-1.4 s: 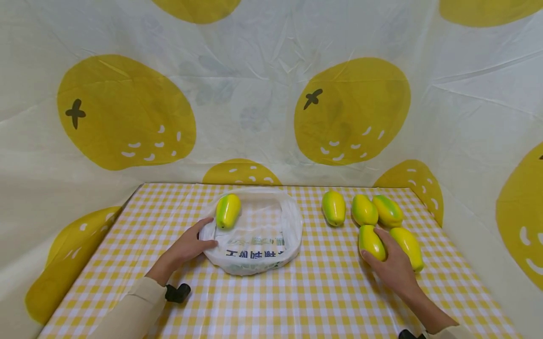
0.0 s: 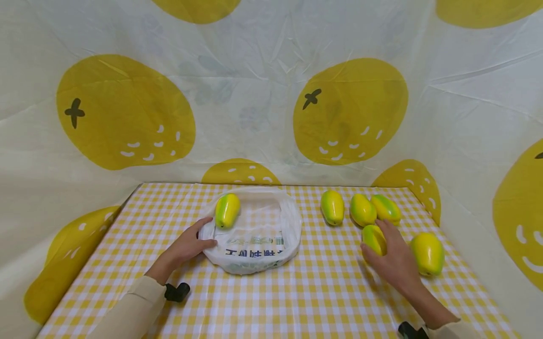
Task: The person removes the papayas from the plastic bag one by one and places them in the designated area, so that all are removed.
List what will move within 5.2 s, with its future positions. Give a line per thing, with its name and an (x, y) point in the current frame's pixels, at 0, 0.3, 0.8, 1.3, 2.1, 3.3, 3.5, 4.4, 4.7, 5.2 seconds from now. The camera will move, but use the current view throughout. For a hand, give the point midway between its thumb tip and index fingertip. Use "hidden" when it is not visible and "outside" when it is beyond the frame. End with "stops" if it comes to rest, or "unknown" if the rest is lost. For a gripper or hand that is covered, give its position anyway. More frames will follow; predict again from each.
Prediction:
right hand: (376, 234) (371, 227) (350, 218) (333, 216) (310, 213) (269, 212) (264, 212) (245, 206) (240, 204) (234, 202)

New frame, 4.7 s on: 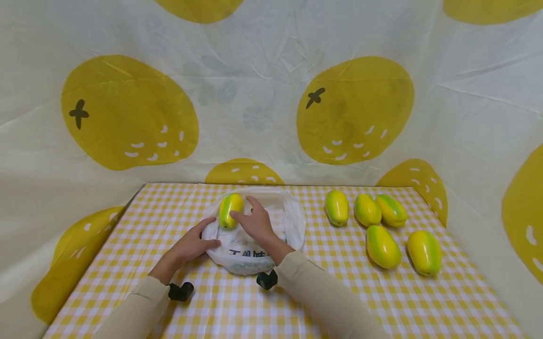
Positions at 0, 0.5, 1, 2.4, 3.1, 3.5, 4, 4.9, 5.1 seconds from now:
yellow-green papaya: (231, 211) (230, 211) (228, 210) (229, 209) (234, 208) (239, 206) (247, 204) (267, 204) (271, 204)
right hand: (244, 204) (237, 202) (232, 201) (233, 205) (237, 205) (241, 203) (250, 202) (269, 200) (274, 201)

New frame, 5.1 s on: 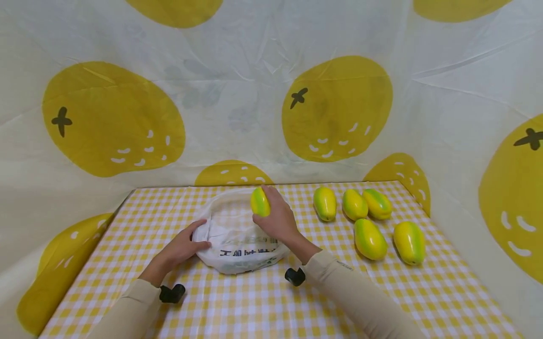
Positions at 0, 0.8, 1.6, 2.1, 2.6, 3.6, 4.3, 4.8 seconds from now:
yellow-green papaya: (260, 203) (274, 206) (290, 209) (299, 212) (307, 215) (324, 218) (328, 223) (328, 226)
right hand: (263, 200) (277, 203) (293, 206) (302, 208) (311, 211) (328, 215) (333, 219) (333, 222)

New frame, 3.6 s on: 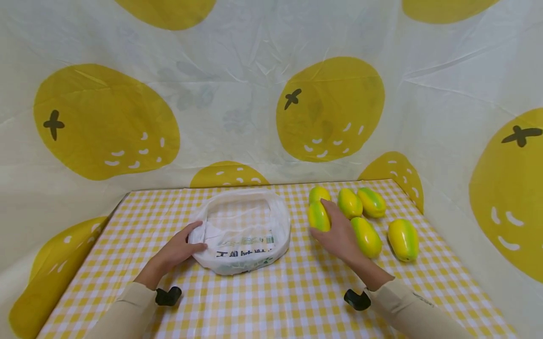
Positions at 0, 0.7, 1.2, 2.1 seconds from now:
yellow-green papaya: (320, 218) (324, 222) (324, 225) (326, 231)
right hand: (323, 214) (328, 218) (329, 221) (331, 227)

